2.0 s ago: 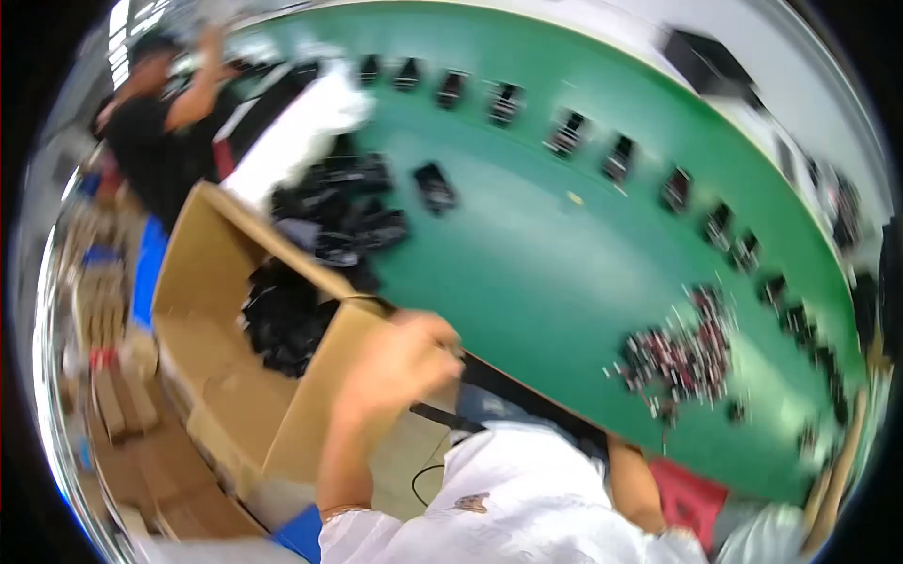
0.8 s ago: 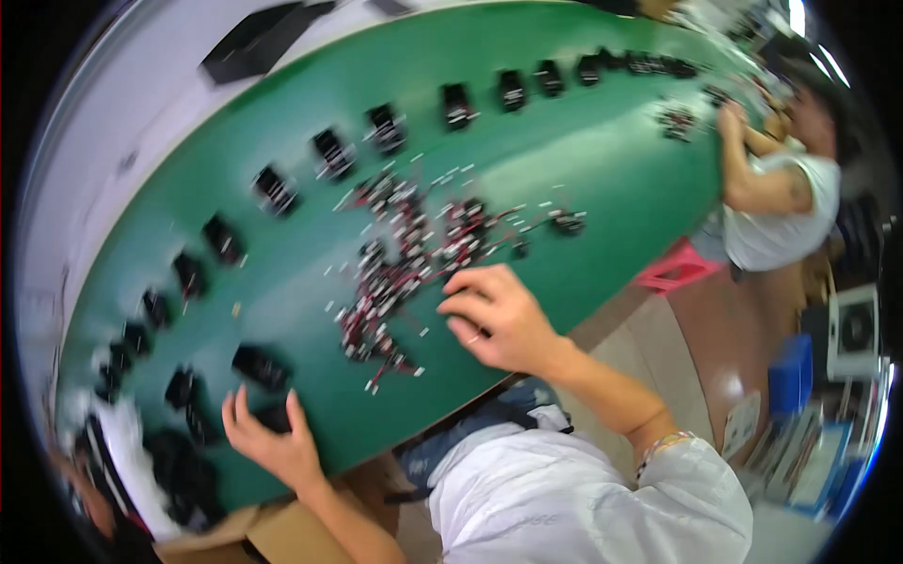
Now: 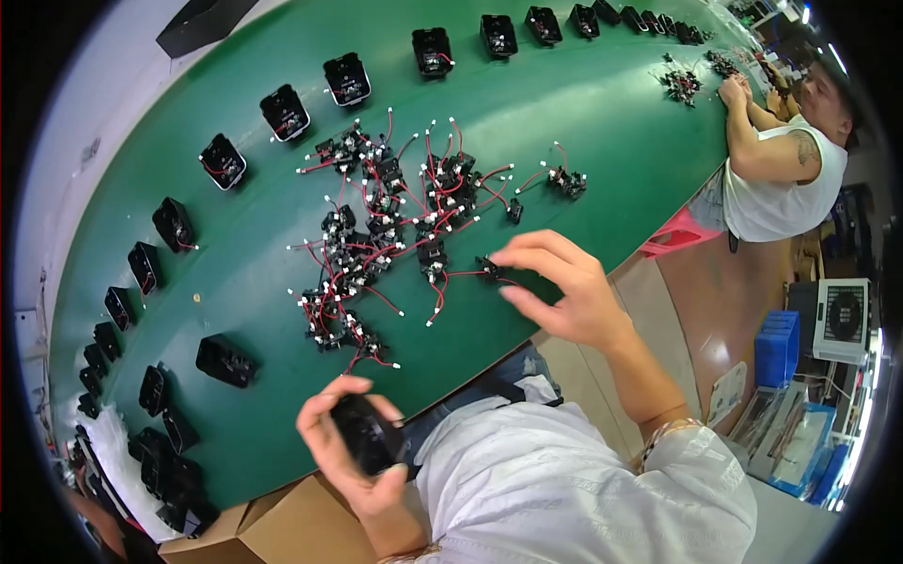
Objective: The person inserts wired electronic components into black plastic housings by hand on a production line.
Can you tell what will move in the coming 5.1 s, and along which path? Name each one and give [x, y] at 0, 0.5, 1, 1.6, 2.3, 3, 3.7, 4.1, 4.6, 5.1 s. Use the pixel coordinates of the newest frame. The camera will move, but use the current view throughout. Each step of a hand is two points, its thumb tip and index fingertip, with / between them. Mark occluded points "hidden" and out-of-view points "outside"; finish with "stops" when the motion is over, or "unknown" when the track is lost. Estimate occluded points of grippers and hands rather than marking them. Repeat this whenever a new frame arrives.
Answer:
black plastic housing: [365, 434] [440, 385] [436, 386] [408, 380] [420, 395] [393, 414] [447, 334] [594, 92] [578, 106] [578, 106]
black plastic housing: [226, 361] [226, 361] [226, 361] [226, 361] [226, 361] [226, 361] [226, 361] [226, 361] [240, 366] [301, 420]
small component with red wire: hidden [536, 259] [534, 240] [444, 367] [445, 381] [407, 428] hidden hidden hidden hidden
small component with red wire: [490, 269] [490, 269] [490, 269] [490, 269] [490, 269] [490, 269] [490, 269] [490, 269] [490, 269] [488, 247]
left hand: [404, 469]/[324, 390] [468, 395]/[433, 348] [472, 405]/[427, 353] [449, 387]/[434, 360] [471, 436]/[400, 336] [325, 429]/[413, 357] [387, 322]/[415, 270] [231, 361]/[168, 344] [267, 362]/[199, 332] [364, 437]/[252, 378]
right hand: [514, 282]/[505, 256] [513, 264]/[513, 252] [529, 258]/[533, 224] [457, 377]/[443, 363] [457, 380]/[456, 368] [430, 424]/[419, 419] [521, 371]/[473, 344] [601, 129]/[604, 103] [602, 151]/[593, 123] [508, 253]/[506, 238]

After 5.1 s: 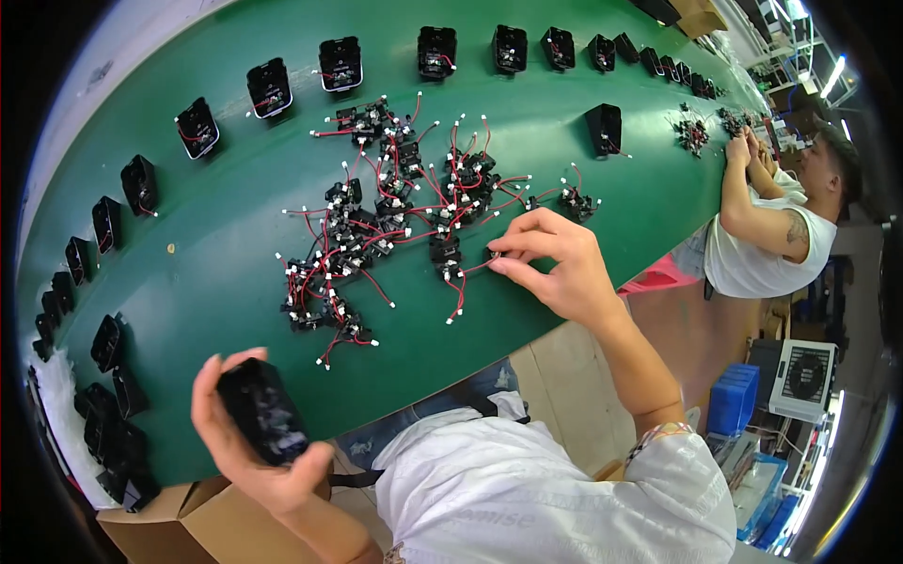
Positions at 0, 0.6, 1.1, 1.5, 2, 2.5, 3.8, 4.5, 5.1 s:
black plastic housing: [262, 412] [426, 383] [425, 379] [408, 378] [414, 388] [492, 354] [607, 128] stops
black plastic housing: [130, 391] [130, 391] [130, 391] [130, 391] [130, 391] [130, 391] [162, 395] [429, 356] [405, 405]
small component with red wire: [499, 255] [510, 300] [422, 405] [408, 415] [418, 416] hidden hidden hidden hidden
small component with red wire: [532, 204] [532, 204] [532, 204] [532, 204] [532, 204] [532, 204] [532, 204] [514, 307] [420, 425]
left hand: [329, 439]/[211, 353] [475, 435]/[385, 322] [481, 415]/[378, 326] [468, 428]/[360, 325] [475, 454]/[381, 330] [506, 410]/[448, 303] [165, 395]/[141, 378] [435, 384]/[383, 323] [379, 437]/[383, 322]
right hand: [502, 263]/[503, 247] [514, 297]/[520, 296] [436, 401]/[443, 391] [420, 415]/[427, 408] [437, 420]/[422, 405] [500, 418]/[461, 373] [536, 225]/[546, 198] [512, 324]/[514, 287] [439, 437]/[435, 414]

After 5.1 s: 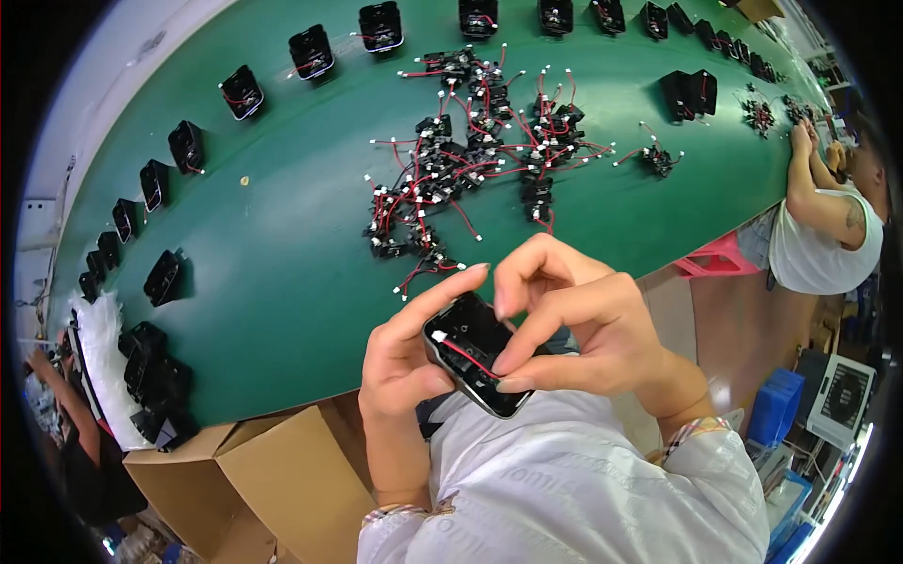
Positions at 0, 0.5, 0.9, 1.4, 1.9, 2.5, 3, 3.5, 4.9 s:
black plastic housing: [477, 355] [485, 312] [557, 287] [684, 99] [594, 192] [549, 218] [511, 265] [533, 275] [632, 60]
black plastic housing: [164, 278] [164, 278] [164, 278] [164, 278] [164, 278] [164, 278] [164, 278] [164, 278] [180, 260]
small component with red wire: [494, 378] [491, 336] hidden hidden hidden hidden hidden hidden hidden
left hand: [442, 392]/[455, 272] [447, 313]/[471, 237] [562, 291]/[526, 255] [184, 334]/[178, 319] [546, 258]/[554, 199] [410, 273]/[388, 219] [532, 321]/[514, 251] [546, 335]/[517, 260] [191, 255]/[160, 248]
right hand: [509, 397]/[508, 369] [528, 373]/[499, 327] [612, 366]/[578, 321] [733, 121]/[672, 74] [633, 229]/[578, 217] [587, 250]/[570, 254] [570, 254]/[516, 258] [601, 256]/[517, 267] [638, 94]/[638, 71]

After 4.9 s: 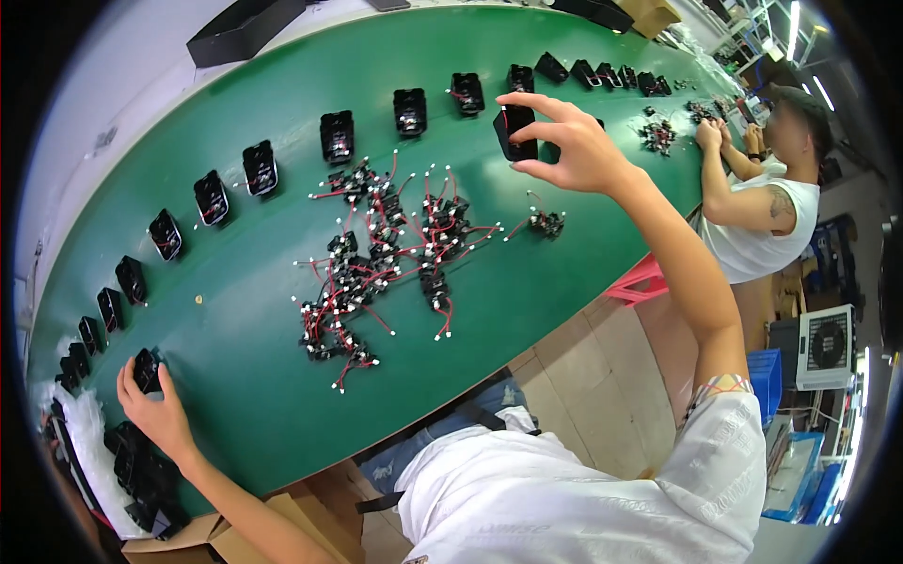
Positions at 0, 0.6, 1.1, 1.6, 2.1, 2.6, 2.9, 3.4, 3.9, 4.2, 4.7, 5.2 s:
black plastic housing: [515, 133] [534, 140] stops
black plastic housing: [147, 371] [143, 377] [290, 392] [394, 375] [403, 362] [386, 368] [381, 371] [386, 374] [392, 372] [416, 360] [423, 371] [516, 159]
small component with red wire: [547, 223] [547, 223] [552, 219] [536, 222] [443, 374] [427, 390] [422, 382] [421, 397] [444, 387] hidden hidden hidden
left hand: [155, 366]/[127, 358] [148, 365]/[114, 371] [321, 419]/[225, 385] [428, 439]/[352, 344] [459, 419]/[375, 325] [454, 428]/[364, 323] [450, 424]/[353, 329] [452, 428]/[357, 329] [472, 427]/[378, 312] [501, 392]/[394, 323] [500, 394]/[401, 322] [160, 427]/[132, 432]
right hand: [526, 164]/[522, 142] [560, 164]/[556, 140] [546, 225]/[545, 209] [548, 230]/[549, 219] [457, 376]/[455, 368] [438, 389]/[433, 378] [438, 383]/[435, 374] [429, 391]/[436, 374] [452, 404]/[445, 376] [512, 396]/[457, 376] [482, 373]/[448, 390] [521, 188]/[523, 170]

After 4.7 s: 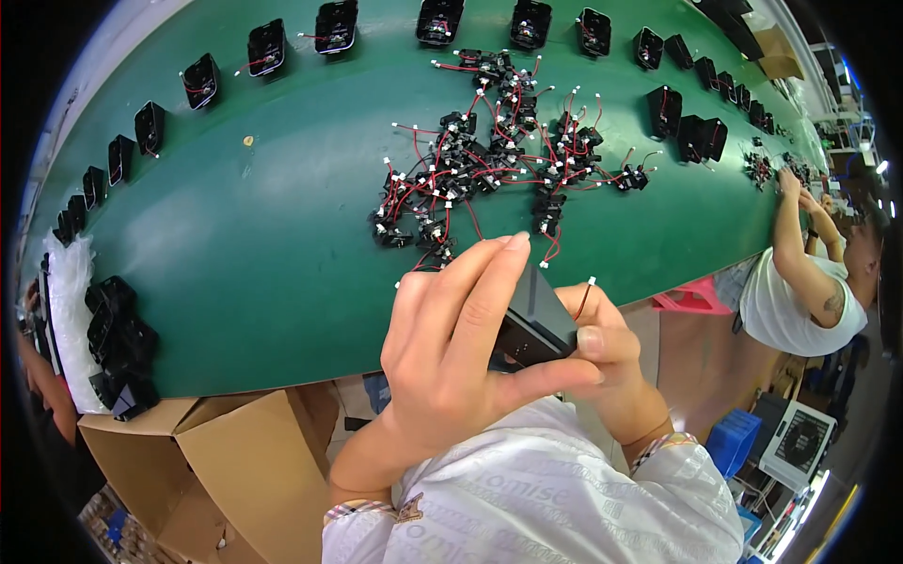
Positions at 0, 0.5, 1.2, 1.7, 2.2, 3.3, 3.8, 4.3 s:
black plastic housing: [533, 319] [649, 121] [640, 116] stops
black plastic housing: hidden [139, 318] [178, 294] [347, 245] [490, 300] [491, 304] [493, 318] [480, 276]
small component with red wire: [631, 179] [631, 179] [631, 179] [658, 184] [665, 228] [565, 283] [542, 313] [535, 280]
left hand: [590, 369]/[517, 245] [142, 300]/[110, 303] [172, 289]/[159, 280] [340, 277]/[288, 235] [528, 337]/[480, 230] [494, 327]/[494, 217] [490, 325]/[511, 236] [516, 288]/[501, 210]
right hand: [583, 339]/[525, 343] [643, 151]/[649, 135] [657, 193]/[660, 175] [645, 199]/[653, 186] [637, 278]/[650, 233] [556, 306]/[569, 294] [530, 325]/[546, 313] [536, 302]/[541, 283]

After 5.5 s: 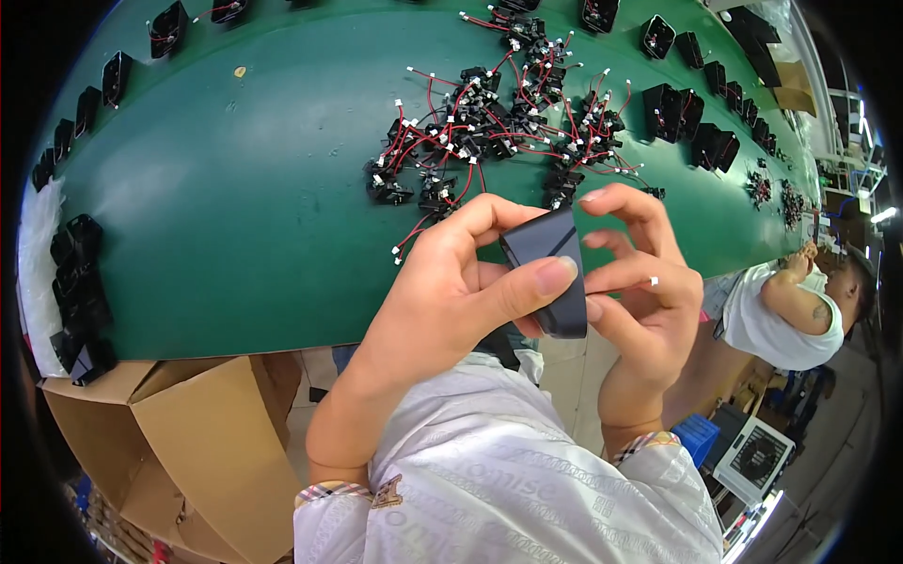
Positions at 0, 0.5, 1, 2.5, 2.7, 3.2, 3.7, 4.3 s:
black plastic housing: [547, 272] [563, 277] [591, 268] [706, 191] stops
black plastic housing: hidden hidden hidden [102, 234] [123, 222] [166, 235] [378, 301] [534, 328]
small component with red wire: [655, 193] [655, 193] [655, 193] [652, 198] [658, 192] [649, 184] [673, 203] [580, 303]
left hand: [565, 258]/[546, 226] [582, 272]/[556, 229] [558, 247]/[546, 232] [107, 237]/[87, 228] [128, 222]/[108, 209] [183, 246]/[145, 218] [407, 355]/[331, 201] [519, 387]/[535, 247]
right hand: [573, 312]/[579, 284] [562, 315]/[566, 280] [623, 359]/[598, 286] [642, 210]/[650, 197] [646, 206]/[651, 196] [644, 201]/[643, 185] [676, 213]/[677, 199] [563, 318]/[582, 298]

